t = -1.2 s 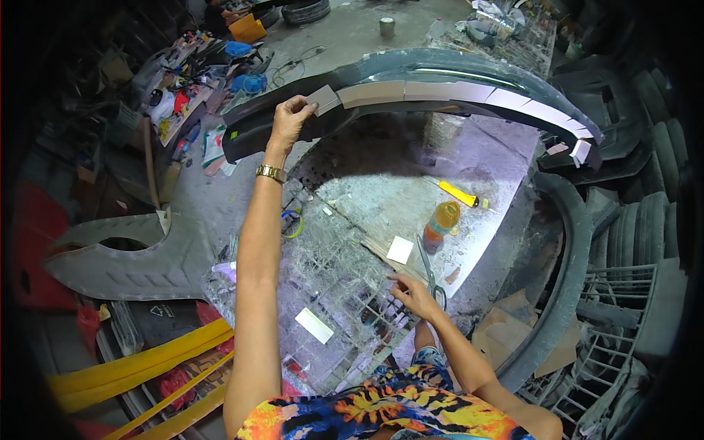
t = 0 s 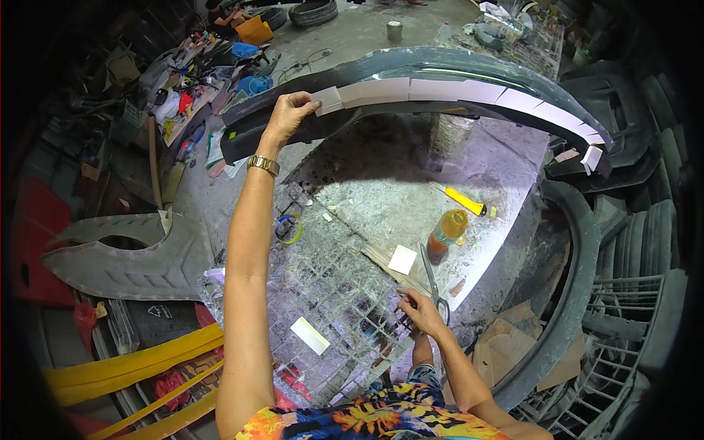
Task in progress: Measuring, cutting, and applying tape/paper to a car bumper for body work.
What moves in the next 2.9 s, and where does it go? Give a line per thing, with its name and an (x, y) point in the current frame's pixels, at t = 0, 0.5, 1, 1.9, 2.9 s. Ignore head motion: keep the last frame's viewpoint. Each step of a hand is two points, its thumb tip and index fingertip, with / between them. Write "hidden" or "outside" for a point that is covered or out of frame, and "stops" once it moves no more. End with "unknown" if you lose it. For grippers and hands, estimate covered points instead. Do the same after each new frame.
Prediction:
small beige paper tape piece: (327, 100) (328, 101) (326, 103) (359, 172) (353, 172)
left hand: (319, 103)/(320, 105) (319, 104)/(320, 107) (319, 105)/(319, 106) (343, 172)/(344, 166) (355, 180)/(352, 189)
right hand: (400, 305)/(400, 293) (400, 304)/(400, 293) (399, 305)/(400, 294) (371, 162)/(350, 130) (367, 171)/(335, 137)

